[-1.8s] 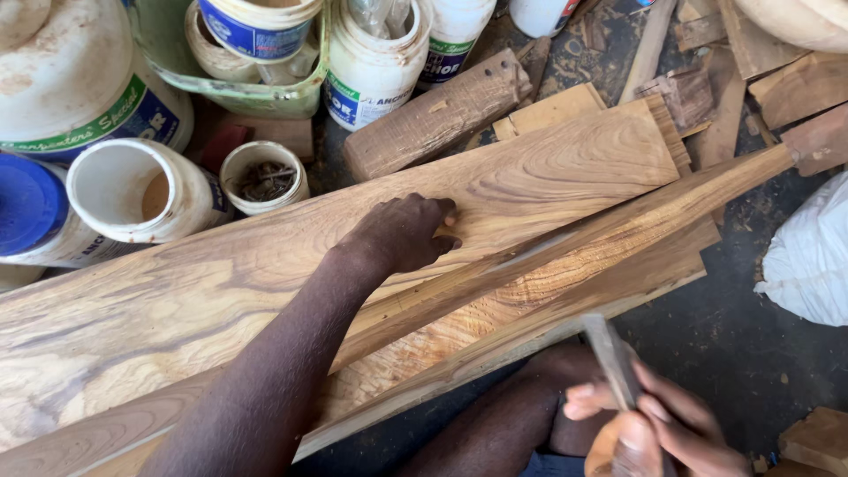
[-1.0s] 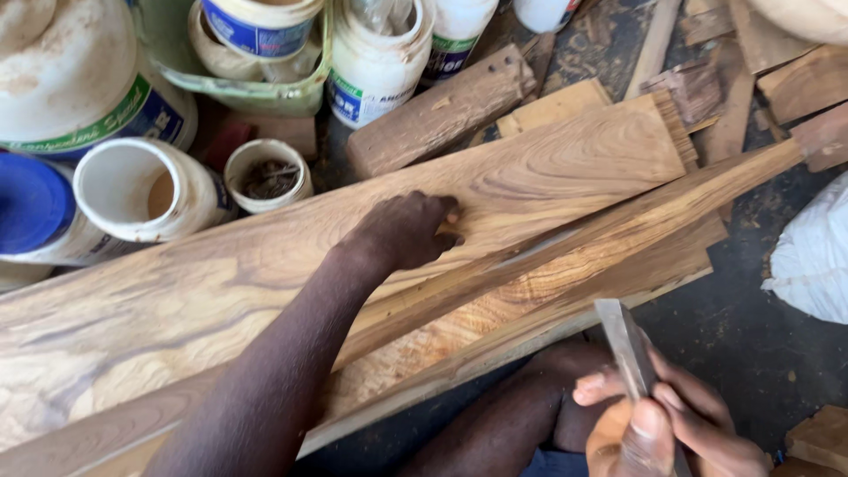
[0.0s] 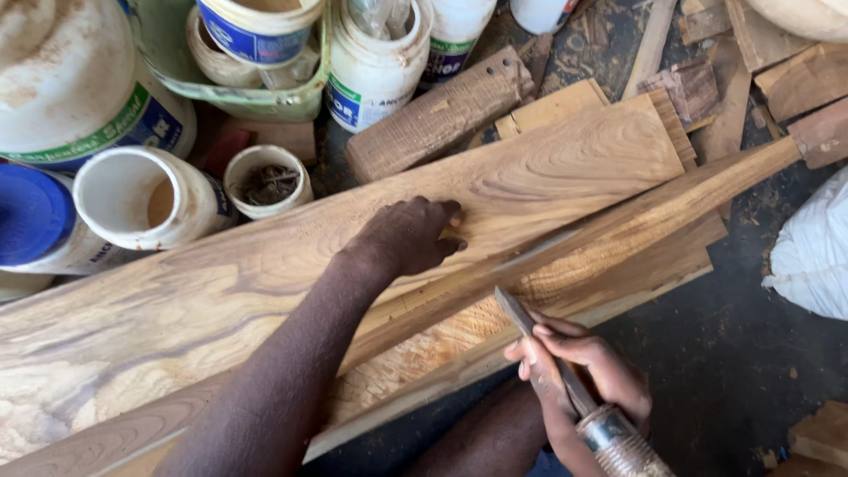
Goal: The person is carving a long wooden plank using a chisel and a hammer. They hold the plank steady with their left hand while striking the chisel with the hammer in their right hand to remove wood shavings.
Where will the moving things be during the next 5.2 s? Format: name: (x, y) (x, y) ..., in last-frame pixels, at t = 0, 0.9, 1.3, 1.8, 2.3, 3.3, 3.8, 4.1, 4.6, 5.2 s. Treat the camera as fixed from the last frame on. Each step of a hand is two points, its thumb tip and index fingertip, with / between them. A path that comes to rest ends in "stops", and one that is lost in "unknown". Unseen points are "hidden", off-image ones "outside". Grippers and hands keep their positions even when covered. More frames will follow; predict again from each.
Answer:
wooden-handled steel chisel: (583, 404) (625, 409) (636, 408) (624, 413) (585, 414) (623, 410) (604, 411) (629, 401) (592, 397) (612, 410)
right hand: (549, 366)/(546, 346) (615, 367)/(578, 338) (639, 390)/(603, 342) (589, 379)/(575, 352) (553, 364)/(547, 344) (604, 363)/(583, 317) (558, 335)/(541, 310) (608, 379)/(610, 361) (548, 328)/(517, 329) (590, 345)/(558, 325)

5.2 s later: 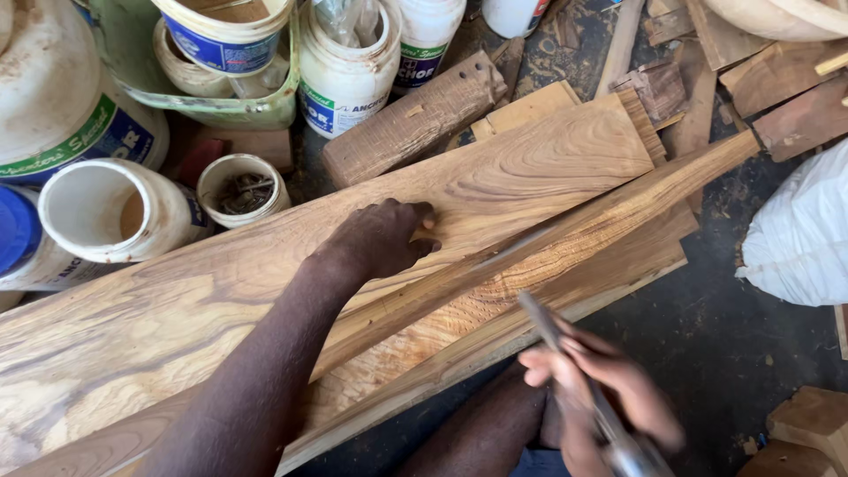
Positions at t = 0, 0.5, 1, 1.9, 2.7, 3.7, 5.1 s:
wooden-handled steel chisel: (599, 407) (622, 410) (557, 411) (615, 436) (593, 427) (592, 409) (587, 404)
long wooden plank with carved edge: (401, 335) (401, 335) (390, 366) (378, 397) (334, 423) (377, 376) (396, 355)
left hand: (438, 249)/(430, 227) (443, 241)/(434, 219) (563, 306)/(540, 205) (338, 474)/(273, 423) (495, 473)/(520, 404) (545, 362)/(542, 253) (441, 234)/(436, 205)
right hand: (577, 342)/(545, 323) (620, 396)/(621, 352) (548, 346)/(539, 349) (610, 387)/(594, 371) (570, 378)/(577, 374) (567, 377)/(580, 367) (559, 367)/(526, 368)

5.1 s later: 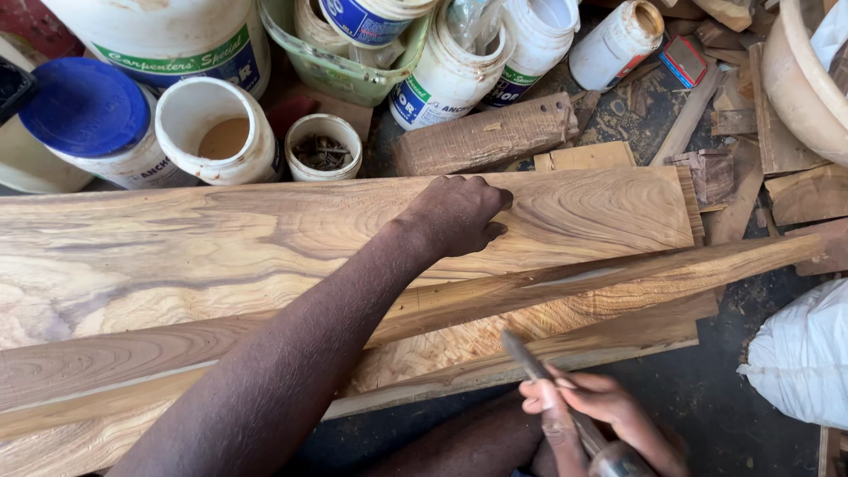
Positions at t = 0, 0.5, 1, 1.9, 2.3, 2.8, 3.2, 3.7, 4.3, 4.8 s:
wooden-handled steel chisel: (586, 429) (607, 417) (647, 408) (590, 416) (601, 411) (571, 435) (573, 439) (587, 437) (591, 434) (566, 429)
right hand: (567, 389)/(531, 383) (613, 406)/(571, 391) (648, 417)/(618, 394) (605, 403)/(558, 360) (586, 389)/(542, 370) (552, 375)/(522, 381) (548, 407)/(549, 372) (557, 410)/(558, 376) (587, 403)/(551, 362) (534, 387)/(541, 371)

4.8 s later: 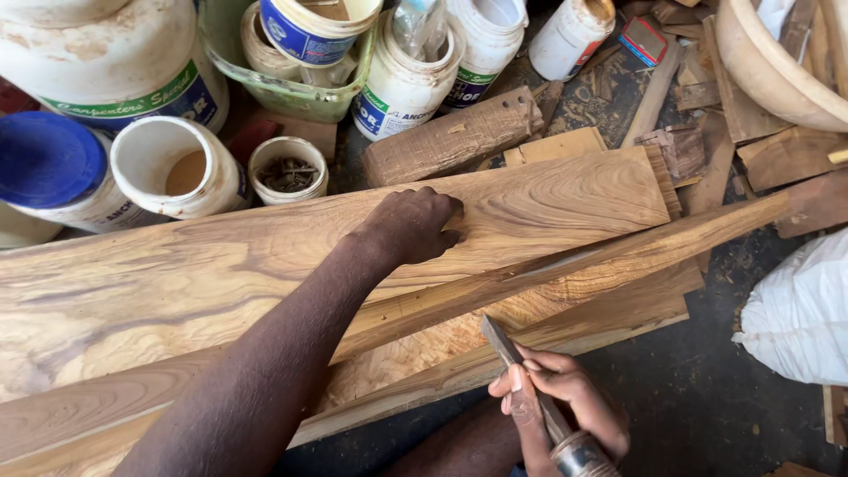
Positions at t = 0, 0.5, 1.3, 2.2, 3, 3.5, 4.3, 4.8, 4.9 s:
wooden-handled steel chisel: (555, 424) (578, 423) (587, 412) (619, 407) (611, 418) (566, 432) (561, 423) (572, 419) (606, 410)
right hand: (520, 386)/(527, 369) (567, 375)/(533, 349) (554, 351)/(538, 332) (610, 380)/(601, 346) (612, 413)/(581, 355) (535, 384)/(539, 364) (527, 378)/(535, 355) (547, 358)/(522, 324) (593, 392)/(578, 353)

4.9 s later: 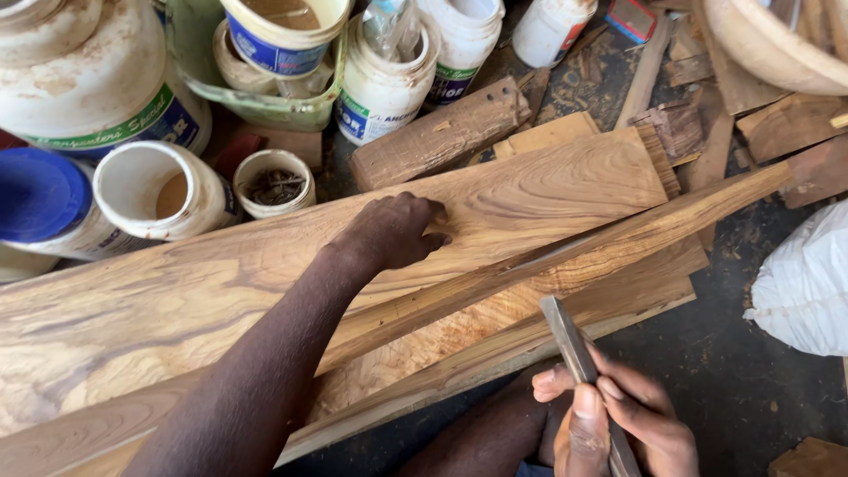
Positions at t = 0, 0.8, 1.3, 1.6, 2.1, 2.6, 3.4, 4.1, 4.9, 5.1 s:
wooden-handled steel chisel: (603, 404) (631, 400) (565, 416) (639, 407) (572, 426) (577, 404) (575, 397) (570, 403) (576, 414) (623, 413)
right hand: (588, 386)/(571, 347) (619, 384)/(597, 336) (534, 352)/(510, 368) (641, 413)/(603, 389) (535, 390)/(539, 371) (528, 363)/(536, 347) (531, 352)/(538, 330) (526, 364)/(541, 346) (533, 374)/(543, 357) (629, 397)/(591, 352)

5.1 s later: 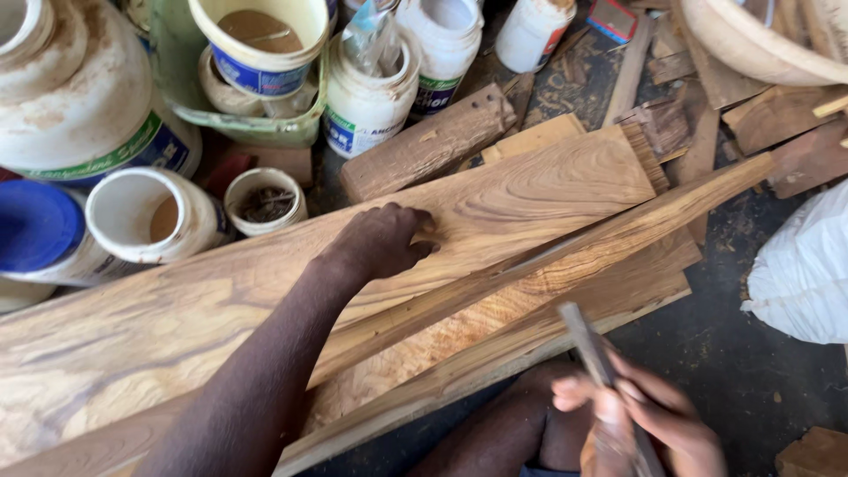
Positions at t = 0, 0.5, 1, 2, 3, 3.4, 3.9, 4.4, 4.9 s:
wooden-handled steel chisel: (619, 404) (573, 407) (579, 402) (605, 396) (578, 408) (603, 435) (591, 445) (582, 448) outside
long wooden plank with carved edge: (399, 347) (399, 347) (399, 347) (399, 347) (382, 349) (378, 390) (351, 385) (356, 376) (367, 392)
left hand: (433, 249)/(427, 229) (442, 250)/(435, 231) (437, 250)/(432, 232) (437, 249)/(434, 229) (518, 306)/(493, 226) (440, 429)/(424, 343) (415, 428)/(382, 374) (431, 420)/(392, 379) (427, 451)/(391, 405)
right hand: (624, 388)/(585, 345) (539, 342)/(510, 350) (535, 357)/(539, 346) (621, 386)/(572, 333) (573, 361)/(562, 359) (595, 398)/(588, 389) (576, 406)/(587, 406) (554, 396)/(579, 394) (609, 448)/(621, 444)

